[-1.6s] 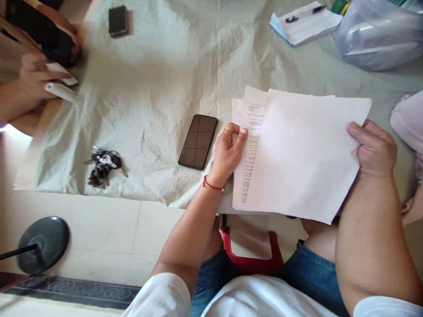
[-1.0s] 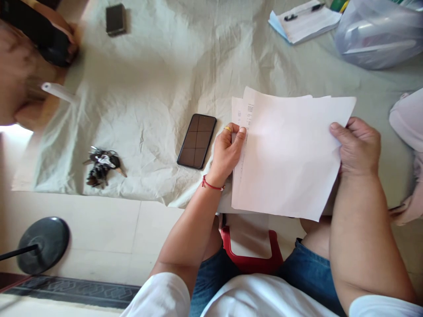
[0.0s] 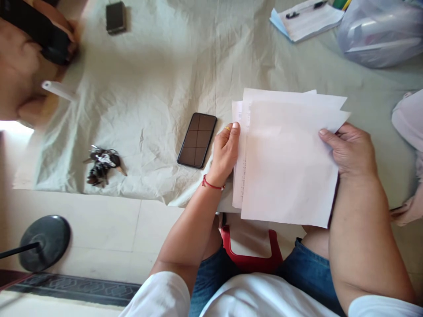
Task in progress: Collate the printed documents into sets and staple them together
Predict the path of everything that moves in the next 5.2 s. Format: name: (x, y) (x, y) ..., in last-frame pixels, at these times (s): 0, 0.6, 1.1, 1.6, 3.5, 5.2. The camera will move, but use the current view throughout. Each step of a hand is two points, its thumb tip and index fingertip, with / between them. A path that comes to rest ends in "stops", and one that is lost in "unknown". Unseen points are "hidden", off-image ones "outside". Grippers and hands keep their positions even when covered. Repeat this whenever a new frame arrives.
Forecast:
stack of printed forms: (239, 158) (271, 135) (279, 145) hidden (280, 140) (274, 143)
bundle of printed sheets: (291, 158) (340, 122) (396, 215) (398, 216) (388, 216) (396, 189)
left hand: (242, 119)/(236, 143) (240, 139)/(239, 126) (247, 133)/(231, 109) unknown
right hand: (314, 132)/(319, 126) (357, 128)/(358, 122) (399, 124)/(396, 111) (391, 117)/(385, 121) (386, 123)/(381, 124) (357, 125)/(354, 121)

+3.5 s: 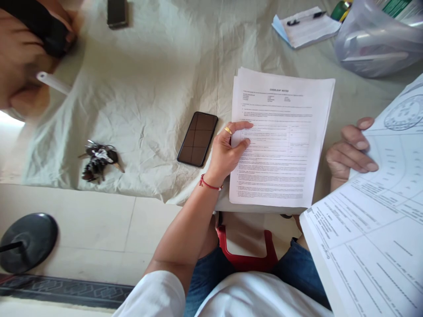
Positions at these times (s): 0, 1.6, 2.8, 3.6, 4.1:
stack of printed forms: (279, 141) (274, 144) (266, 146) stops
bundle of printed sheets: (377, 216) (384, 190) (397, 217) (396, 215) (392, 215)
left hand: (250, 140)/(251, 128) (252, 145)/(249, 125) (239, 150)/(242, 129) (243, 149)/(235, 117) (239, 152)/(236, 117)
right hand: (377, 129)/(373, 129) (351, 130)/(348, 126) (379, 134)/(373, 131) (379, 134)/(371, 130) (375, 134)/(379, 134)

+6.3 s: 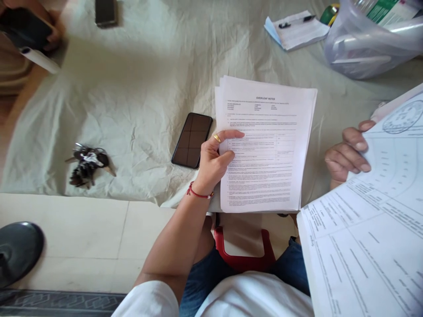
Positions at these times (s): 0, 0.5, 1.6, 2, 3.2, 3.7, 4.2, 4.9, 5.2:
stack of printed forms: (264, 145) (264, 147) (238, 146) (232, 150) (265, 155) stops
bundle of printed sheets: (373, 220) hidden (294, 146) (288, 151) hidden hidden (378, 179) (382, 195) (354, 189)
left hand: (233, 155)/(242, 138) (231, 155)/(242, 140) (230, 156)/(242, 140) (230, 153)/(239, 139) (235, 134)/(224, 148) (235, 133)/(224, 148) (240, 134)/(225, 149) stops

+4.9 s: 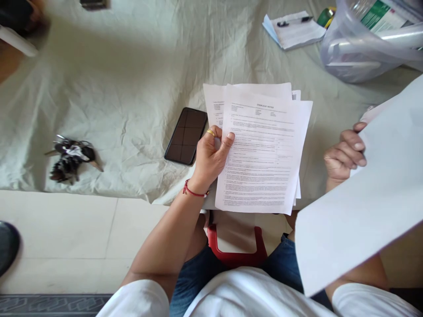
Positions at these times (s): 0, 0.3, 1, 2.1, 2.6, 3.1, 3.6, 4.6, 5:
stack of printed forms: (258, 150) (259, 150) (239, 155) (240, 149) (256, 143) (265, 153) (245, 153) (239, 159) (234, 162)
bundle of printed sheets: (367, 194) (343, 187) (286, 172) (285, 159) (316, 138) (325, 165) (293, 158) (288, 159) (288, 162)
left hand: (236, 131)/(220, 147) (237, 132)/(221, 147) (243, 136)/(224, 151) (241, 148)/(235, 128) (237, 144)/(218, 108) (237, 144)/(225, 131) (242, 147)/(230, 146) (248, 145)/(239, 146) (239, 136)/(237, 144)

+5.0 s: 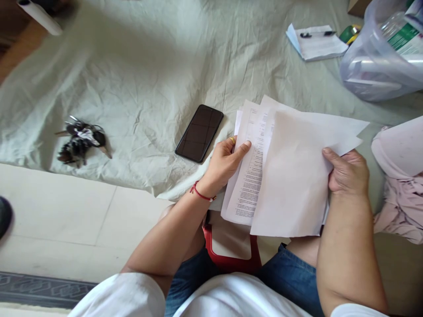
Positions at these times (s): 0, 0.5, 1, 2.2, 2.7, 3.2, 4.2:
stack of printed forms: (246, 166) (254, 141) (276, 161) (276, 160) (276, 161) (277, 158) (247, 153)
bundle of printed sheets: (297, 172) (310, 150) (377, 233) (380, 239) (363, 201) (346, 162) (296, 160)
left hand: (255, 140)/(251, 148) (253, 139)/(239, 153) (252, 138)/(241, 152) (254, 139)/(247, 147) (253, 139)/(247, 148) (253, 138)/(243, 148) (254, 138)/(242, 149)
right hand: (319, 151)/(330, 146) (340, 150)/(357, 135) (382, 158)/(389, 145) (378, 160)/(384, 150) unknown

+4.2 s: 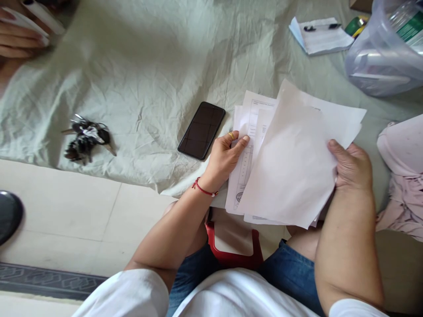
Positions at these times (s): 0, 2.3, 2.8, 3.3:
stack of printed forms: (250, 150) (285, 171) (279, 155) (278, 156)
bundle of printed sheets: (299, 157) hidden (380, 242) (351, 168)
left hand: (257, 134)/(244, 146) (256, 140)/(246, 125) (256, 140)/(247, 125) (255, 141)/(240, 116)

